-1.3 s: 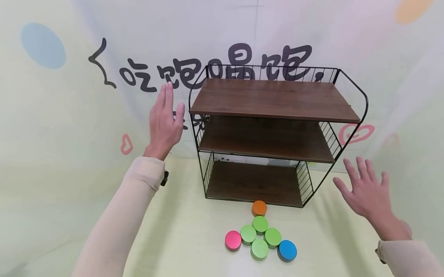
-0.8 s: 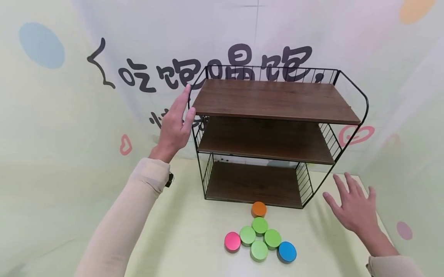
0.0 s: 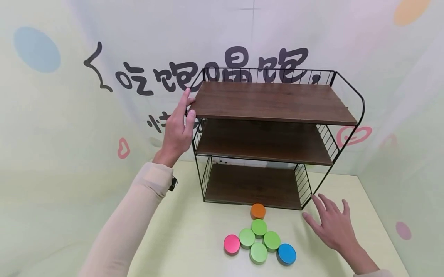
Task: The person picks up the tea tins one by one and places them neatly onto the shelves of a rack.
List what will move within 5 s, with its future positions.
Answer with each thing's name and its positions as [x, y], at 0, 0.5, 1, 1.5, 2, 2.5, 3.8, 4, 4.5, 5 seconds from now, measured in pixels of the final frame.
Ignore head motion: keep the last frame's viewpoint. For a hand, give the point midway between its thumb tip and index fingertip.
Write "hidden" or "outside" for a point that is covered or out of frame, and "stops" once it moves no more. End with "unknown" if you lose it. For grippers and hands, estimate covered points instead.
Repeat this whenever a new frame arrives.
blue round tea tin: [287, 254] [287, 254] [287, 254] [287, 254] [286, 253] [286, 253] [290, 243] [289, 239] [287, 221] [292, 207]
right hand: [301, 205] [291, 215] [281, 231] [275, 246] [274, 251] [276, 253] [280, 243] [279, 237] [278, 220] [284, 206]

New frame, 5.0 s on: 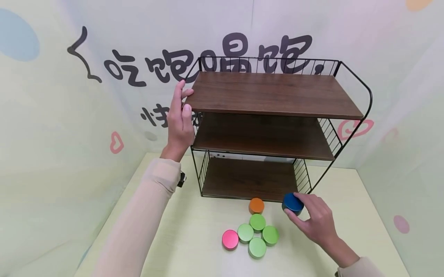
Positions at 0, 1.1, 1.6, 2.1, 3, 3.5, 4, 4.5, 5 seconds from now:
blue round tea tin: [293, 204] [309, 175] [316, 162] [326, 147] [353, 110] [353, 98] stops
right hand: [284, 203] [300, 175] [307, 161] [318, 145] [347, 106] [346, 94] stops

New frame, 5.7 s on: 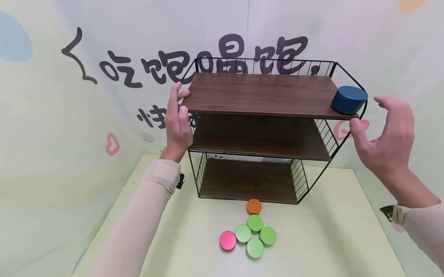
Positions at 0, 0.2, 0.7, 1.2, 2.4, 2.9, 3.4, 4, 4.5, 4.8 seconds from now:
right hand: [359, 107] [359, 116] [347, 139] [334, 155] [299, 189] [287, 203] [278, 214] [266, 232] [262, 239] [261, 238]

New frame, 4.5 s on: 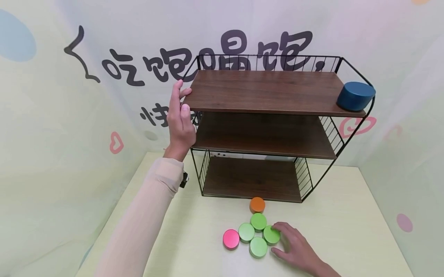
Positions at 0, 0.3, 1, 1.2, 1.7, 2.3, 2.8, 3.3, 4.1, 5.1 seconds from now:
lime green round tea tin: [271, 235] [271, 234] [272, 234] [271, 235] [273, 232] [277, 224] [280, 219] [282, 207] [289, 184] [305, 148]
right hand: [265, 238] [265, 237] [264, 236] [264, 236] [266, 233] [270, 225] [272, 221] [275, 208] [283, 185] [300, 151]

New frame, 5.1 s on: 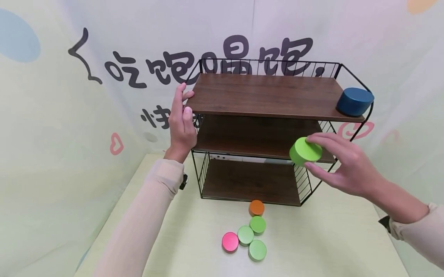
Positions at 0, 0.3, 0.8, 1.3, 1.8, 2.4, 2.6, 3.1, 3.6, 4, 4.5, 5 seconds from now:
lime green round tea tin: [306, 152] [312, 141] [319, 122] [324, 105] [329, 100] stops
right hand: [301, 154] [308, 141] [315, 123] [319, 107] [321, 101] [322, 100] [322, 99] [323, 98] [329, 101] [320, 120] [301, 147] [284, 167]

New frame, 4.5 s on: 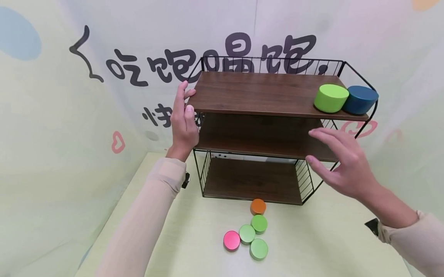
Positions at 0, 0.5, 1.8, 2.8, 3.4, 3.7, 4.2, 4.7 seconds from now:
right hand: [303, 146] [287, 166] [261, 211] [251, 237] [250, 246] stops

